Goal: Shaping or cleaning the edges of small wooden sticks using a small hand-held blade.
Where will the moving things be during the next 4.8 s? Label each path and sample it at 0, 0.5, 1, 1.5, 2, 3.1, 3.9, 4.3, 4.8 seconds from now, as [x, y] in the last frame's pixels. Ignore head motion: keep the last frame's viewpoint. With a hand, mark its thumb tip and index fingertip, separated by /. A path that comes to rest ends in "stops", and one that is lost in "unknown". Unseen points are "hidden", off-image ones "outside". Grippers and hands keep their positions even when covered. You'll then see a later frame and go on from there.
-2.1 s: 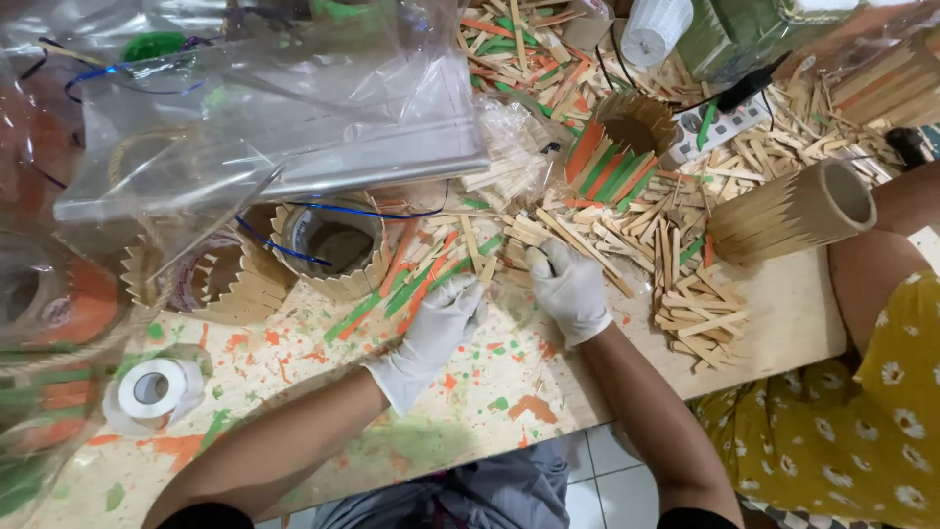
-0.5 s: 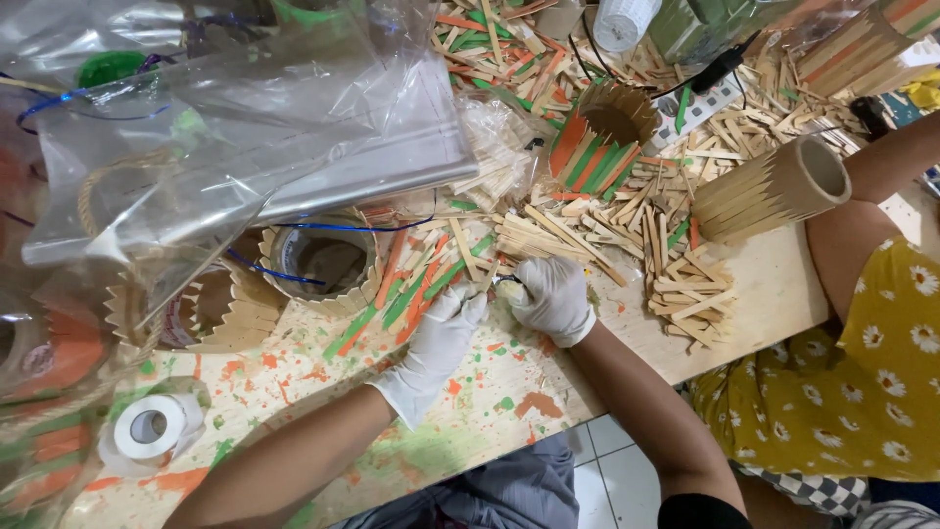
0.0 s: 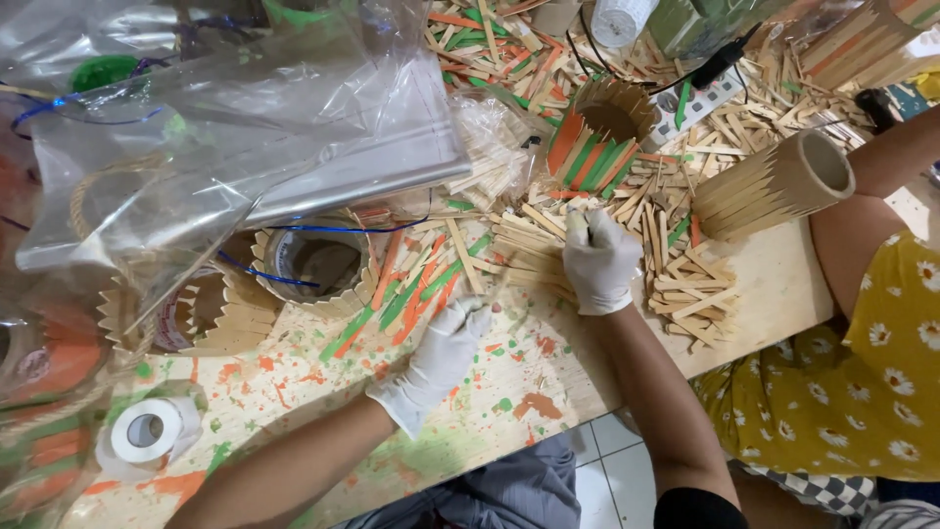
small pointed wooden stick: [491, 297] [486, 286] [509, 318] [484, 292] [510, 304] [489, 293] stops
yellow and black utility knife: [595, 240] [541, 274] [589, 233] [539, 278] [562, 250] [566, 266] [564, 264] [539, 284] [559, 263]
left hand: [489, 313]/[489, 311] [485, 302]/[480, 308] [502, 331]/[496, 336] [479, 302]/[486, 314] [498, 323]/[497, 323] [482, 321]/[486, 304] [482, 311]/[488, 321] [475, 304]/[486, 329] [478, 310]/[494, 329]
right hand: [582, 215]/[587, 246] [512, 282]/[525, 285] [568, 214]/[571, 231] [503, 281]/[523, 287] [529, 247]/[537, 261] [537, 255]/[545, 262] [536, 258]/[545, 264] [502, 293]/[518, 298] [531, 249]/[540, 262]

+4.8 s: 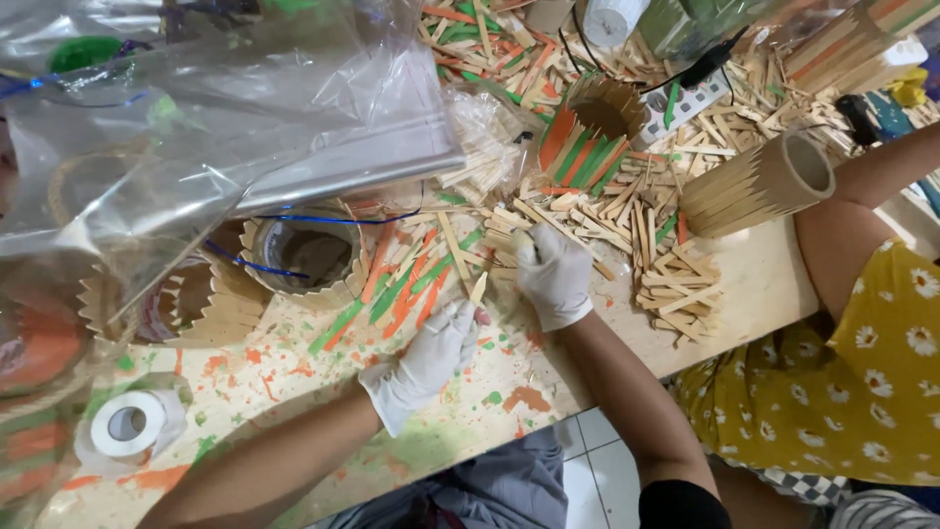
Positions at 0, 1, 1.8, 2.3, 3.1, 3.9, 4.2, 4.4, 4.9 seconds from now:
small pointed wooden stick: [477, 291] [466, 283] [472, 291] [479, 297] [501, 318] [470, 295] [465, 292] [486, 310] [474, 288]
yellow and black utility knife: [546, 254] [521, 278] [521, 281] [541, 260] [535, 257] [519, 283] [517, 280] [529, 252] [523, 282]
left hand: [467, 304]/[483, 321] [469, 298]/[463, 314] [472, 308]/[477, 316] [476, 316]/[476, 328] [496, 330]/[504, 325] [468, 312]/[469, 327] [465, 302]/[465, 320] [480, 323]/[479, 339] [472, 306]/[471, 320]
right hand: [519, 241]/[528, 254] [483, 274]/[500, 281] [489, 294]/[501, 298] [517, 254]/[529, 267] [509, 250]/[526, 261] [478, 309]/[494, 310] [475, 295]/[494, 299] [497, 247]/[508, 254] [503, 273]/[508, 285]

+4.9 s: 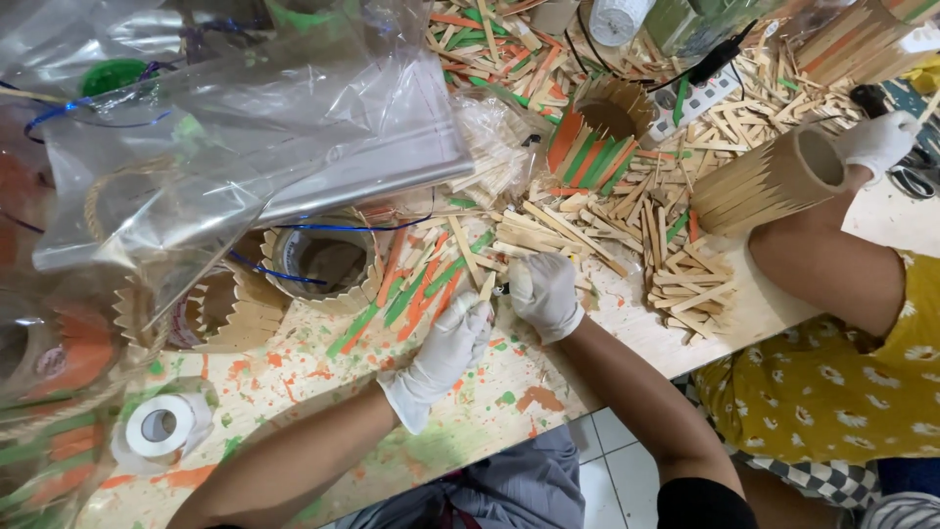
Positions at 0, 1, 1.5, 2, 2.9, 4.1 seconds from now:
left hand: [486, 305]/[485, 319] [488, 302]/[482, 312] [483, 296]/[480, 315] [481, 288]/[479, 327] [446, 334]/[480, 298] [456, 281]/[472, 280]
right hand: [516, 274]/[521, 285] [522, 271]/[522, 283] [520, 266]/[529, 281] [527, 262]/[535, 274] [501, 263]/[521, 286] [505, 251]/[521, 277]

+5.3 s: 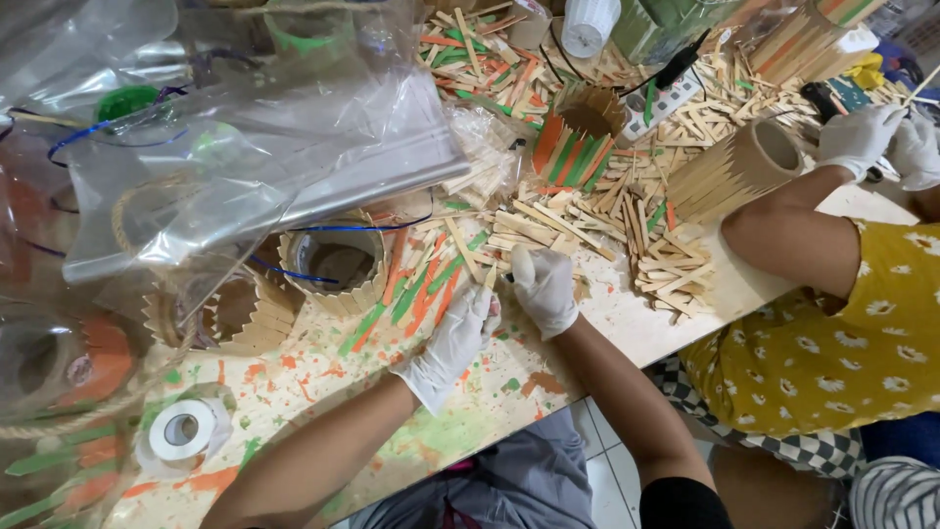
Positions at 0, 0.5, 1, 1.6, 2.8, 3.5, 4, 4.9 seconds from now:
small pointed wooden stick: [489, 281] [488, 279] [489, 283] [489, 283] [486, 279] [511, 305] [487, 278] [482, 276]
yellow and black utility knife: [539, 275] [538, 273] [534, 275] [547, 271] [545, 271] [560, 245] [533, 272] [534, 270]
left hand: [491, 287]/[498, 310] [493, 287]/[497, 302] [493, 297]/[492, 312] [486, 295]/[505, 301] [487, 283]/[483, 321] [502, 308]/[510, 327] [486, 289]/[498, 294] [482, 285]/[496, 295]
right hand: [514, 256]/[527, 285] [513, 258]/[520, 282] [510, 263]/[522, 284] [523, 259]/[523, 280] [525, 268]/[532, 277] [532, 222]/[542, 242] [510, 268]/[517, 279] [517, 252]/[526, 273]

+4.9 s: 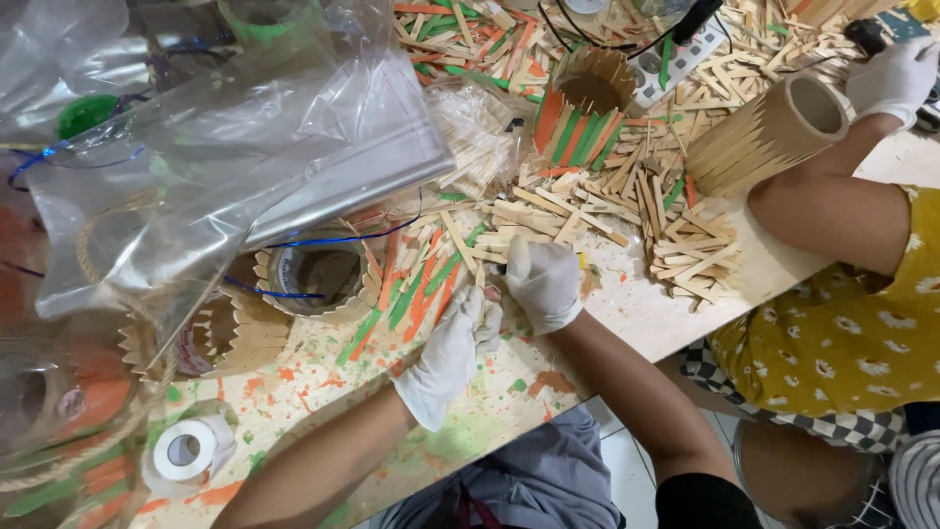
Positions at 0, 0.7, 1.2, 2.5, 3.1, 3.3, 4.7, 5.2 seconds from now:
small pointed wooden stick: [479, 281] [482, 285] [485, 286] [479, 285] [483, 292] [493, 292] [489, 303] [489, 295]
yellow and black utility knife: [538, 266] [541, 270] [546, 265] [543, 270] [541, 275] [574, 252] [539, 285] [541, 270]
left hand: [479, 291]/[495, 300] [485, 291]/[494, 304] [487, 294]/[506, 298] [472, 300]/[487, 282] [477, 304]/[492, 297] [483, 304]/[497, 302] [488, 320]/[481, 335] [483, 307]/[475, 334]
right hand: [518, 248]/[529, 269] [517, 233]/[532, 262] [511, 254]/[527, 268] [508, 256]/[521, 275] [501, 265]/[517, 277] [528, 236]/[540, 254] [502, 271]/[516, 291] [511, 254]/[519, 269]

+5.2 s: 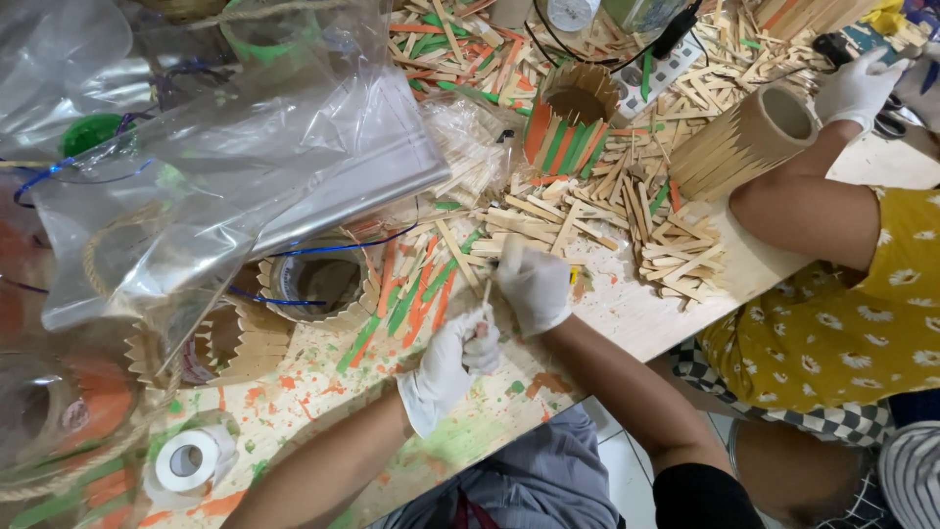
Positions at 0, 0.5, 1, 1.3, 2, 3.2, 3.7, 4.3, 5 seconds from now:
left hand: [481, 312]/[473, 338] [478, 302]/[494, 315] [490, 303]/[484, 319] [503, 320]/[489, 345] [482, 302]/[489, 314] [487, 307]/[486, 323] [487, 304]/[490, 314] [489, 312]/[481, 324] [487, 309]/[494, 326]
right hand: [505, 261]/[514, 275] [518, 261]/[525, 276] [508, 267]/[516, 283] [513, 256]/[526, 276] [506, 277]/[517, 291] [508, 284]/[518, 297] [512, 264]/[525, 278] [501, 272]/[512, 290] [513, 258]/[524, 279]

